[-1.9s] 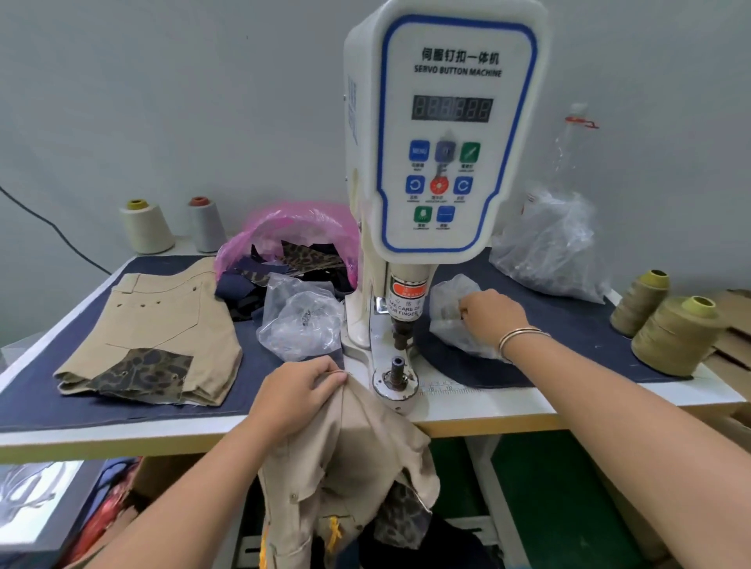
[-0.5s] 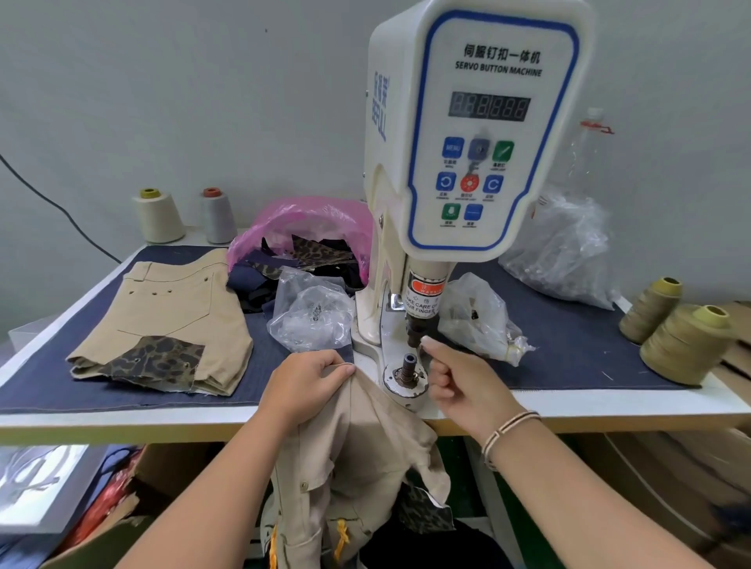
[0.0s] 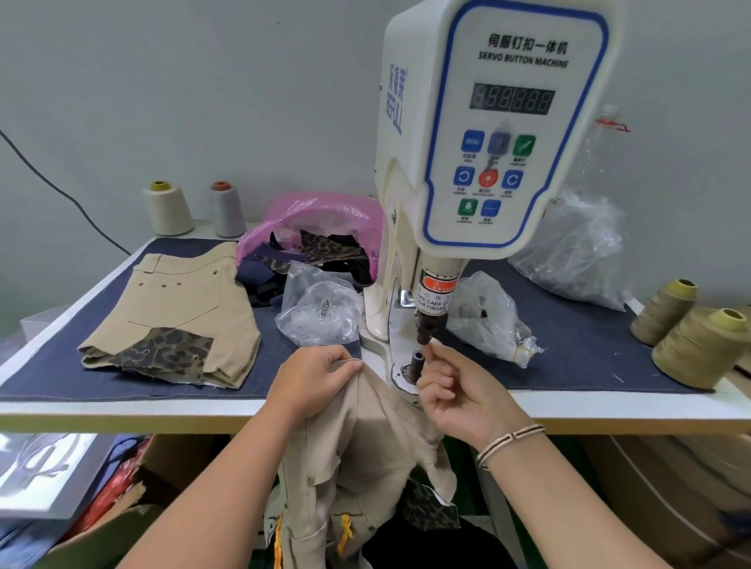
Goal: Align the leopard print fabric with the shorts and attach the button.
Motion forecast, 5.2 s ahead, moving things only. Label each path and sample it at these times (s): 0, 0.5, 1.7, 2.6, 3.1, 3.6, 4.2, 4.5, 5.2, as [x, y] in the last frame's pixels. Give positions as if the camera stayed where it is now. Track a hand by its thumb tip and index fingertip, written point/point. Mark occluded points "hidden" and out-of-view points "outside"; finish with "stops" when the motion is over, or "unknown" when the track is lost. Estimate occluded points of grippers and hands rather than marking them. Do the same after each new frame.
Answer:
beige shorts with orange drawstring: [358, 460] [338, 482] [345, 464] [357, 463] [357, 462] [355, 443] [359, 443] [354, 439] [348, 444]
rectangular leopard print fabric piece: [334, 249] [334, 249] [334, 249] [334, 249] [334, 249] [334, 249] [334, 249] [318, 252] [313, 244]
left hand: [357, 359]/[352, 371] [339, 375]/[339, 389] [351, 363]/[344, 380] [355, 359]/[352, 373] [355, 361]/[351, 373] [357, 361]/[347, 377] [357, 361]/[342, 378] [356, 360]/[343, 374] [353, 362]/[350, 377]
right hand: [425, 343]/[423, 352] [328, 355]/[305, 355] [329, 332]/[331, 332] [417, 349]/[419, 354] [412, 374]/[403, 373] [317, 250]/[313, 245] [332, 247]/[331, 250] [322, 260]/[312, 242] [316, 238]/[306, 234]

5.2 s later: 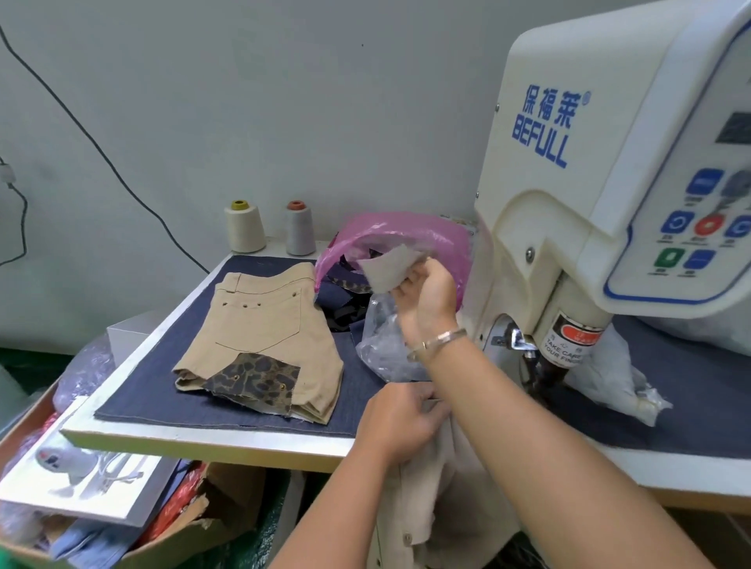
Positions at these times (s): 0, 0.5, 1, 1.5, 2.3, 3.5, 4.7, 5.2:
beige shorts with orange drawstring: [446, 499] [430, 526] [411, 539] [470, 533] [514, 532] [506, 531] [462, 542] [461, 545]
rectangular leopard print fabric piece: [391, 267] [458, 429] [446, 455] [463, 391] [483, 416] [475, 417] [478, 471] [480, 469]
left hand: [447, 403]/[443, 419] [449, 401]/[439, 426] [450, 441]/[451, 450] [474, 382]/[485, 381] [470, 407]/[468, 423] [463, 406]/[450, 421] [464, 433]/[454, 445] [465, 431]/[454, 444]
right hand: [409, 266]/[403, 262] [471, 473]/[494, 493] [465, 495]/[477, 414] [521, 451]/[525, 476] [542, 411]/[548, 435] [542, 403]/[561, 425] [582, 360]/[579, 346] [591, 369]/[591, 380]

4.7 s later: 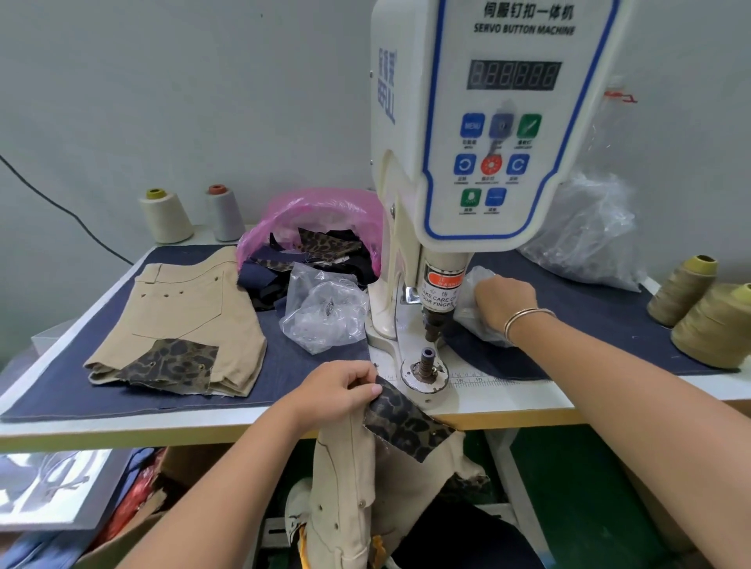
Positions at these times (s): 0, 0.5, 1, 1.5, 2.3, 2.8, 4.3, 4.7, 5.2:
beige shorts with orange drawstring: [375, 481] [375, 484] [375, 486] [373, 492] [346, 483] [347, 486] [353, 479] stops
rectangular leopard print fabric piece: [405, 422] [406, 421] [406, 422] [407, 421] [380, 425] stops
left hand: [379, 387]/[367, 399] [380, 385]/[367, 398] [380, 385]/[367, 398] [376, 385]/[367, 395] [362, 392]/[360, 396] stops
right hand: [489, 311]/[488, 299] [484, 315]/[483, 324] [431, 342]/[431, 347] [434, 357]/[417, 351] [340, 305]/[331, 305] [336, 312]/[328, 309] [327, 312]/[316, 306] [325, 313]/[315, 307] [329, 309]/[322, 303]

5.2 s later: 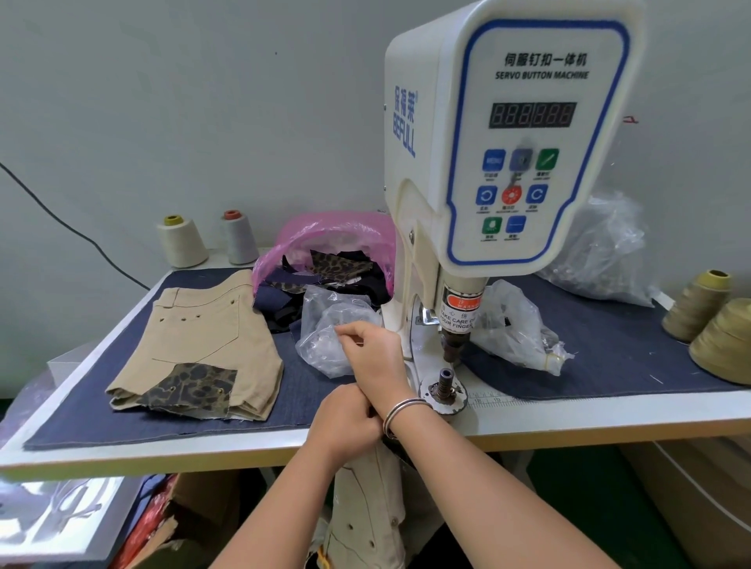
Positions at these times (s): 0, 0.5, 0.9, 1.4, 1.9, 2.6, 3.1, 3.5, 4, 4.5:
beige shorts with orange drawstring: [373, 504] [382, 501] [396, 502] [393, 506] [396, 503] [467, 466] [460, 461] [461, 470] [388, 491] [374, 499]
rectangular leopard print fabric piece: [397, 451] [416, 440] [423, 441] [424, 441] [428, 442] [471, 383] [467, 380] [472, 393] [392, 416] [394, 424]
left hand: [382, 413]/[378, 419] [394, 403]/[392, 413] [393, 401]/[390, 409] [393, 402]/[390, 408] [410, 411]/[393, 424] [429, 364]/[422, 383] [428, 360]/[421, 374] [431, 373]/[425, 387] [353, 383]/[355, 395] [356, 389]/[357, 393]
right hand: [344, 330]/[337, 325] [419, 392]/[416, 384] [441, 371]/[440, 368] [446, 372]/[441, 374] [447, 417]/[434, 394] [466, 367]/[461, 375] [468, 363]/[457, 362] [469, 378]/[461, 377] [518, 313]/[507, 318] [505, 330]/[506, 322]

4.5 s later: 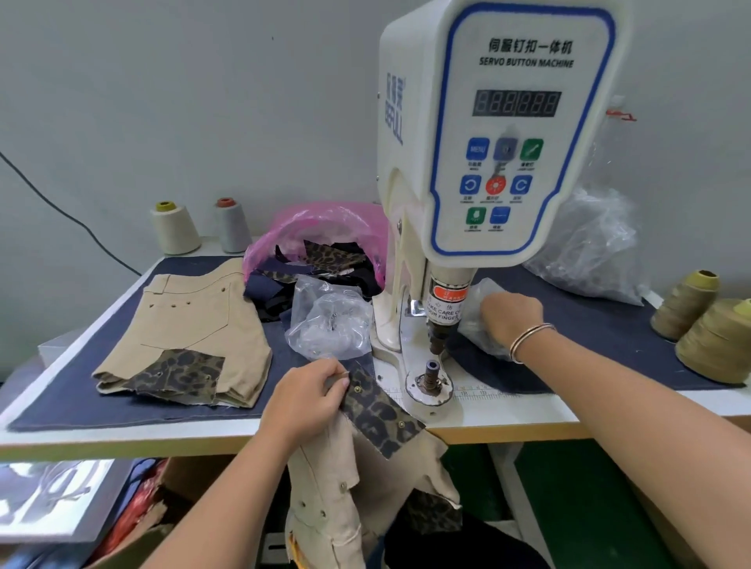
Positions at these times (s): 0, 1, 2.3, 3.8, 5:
beige shorts with orange drawstring: [358, 487] [355, 482] [358, 486] [338, 481] [354, 478]
right hand: [494, 324]/[497, 316] [494, 315]/[488, 320] [437, 364]/[424, 356] [335, 321]/[336, 326] [435, 355]/[434, 355]

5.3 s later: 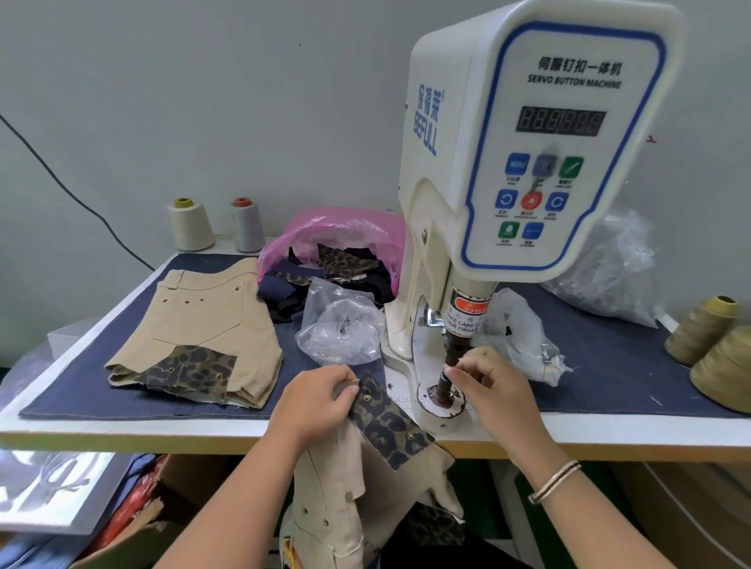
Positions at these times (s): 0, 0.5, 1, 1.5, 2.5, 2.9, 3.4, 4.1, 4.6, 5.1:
beige shorts with orange drawstring: [361, 493] [361, 492] [353, 484] [361, 434] [335, 472] [327, 431] [287, 413] [247, 395] [252, 403] [252, 403]
rectangular leopard print fabric piece: [388, 424] [389, 423] [387, 430] [378, 409] [385, 420] [356, 303] hidden hidden hidden hidden
triangular leopard print fabric piece: [346, 263] [346, 263] [346, 263] [333, 261] [345, 381] [322, 276] [333, 242] [369, 287] [337, 323] [334, 315]
left hand: [354, 385]/[355, 393] [354, 384]/[356, 391] [351, 387]/[341, 398] [355, 384]/[354, 381] [347, 345]/[352, 363] [302, 312]/[270, 274] unknown
right hand: [445, 372]/[448, 376] [461, 390]/[449, 383] [313, 301]/[300, 295] [351, 274]/[351, 270] [350, 373]/[350, 396] [338, 254]/[331, 279] [364, 231]/[355, 226] [372, 302]/[367, 274] [352, 332]/[345, 333] [353, 319]/[357, 331]

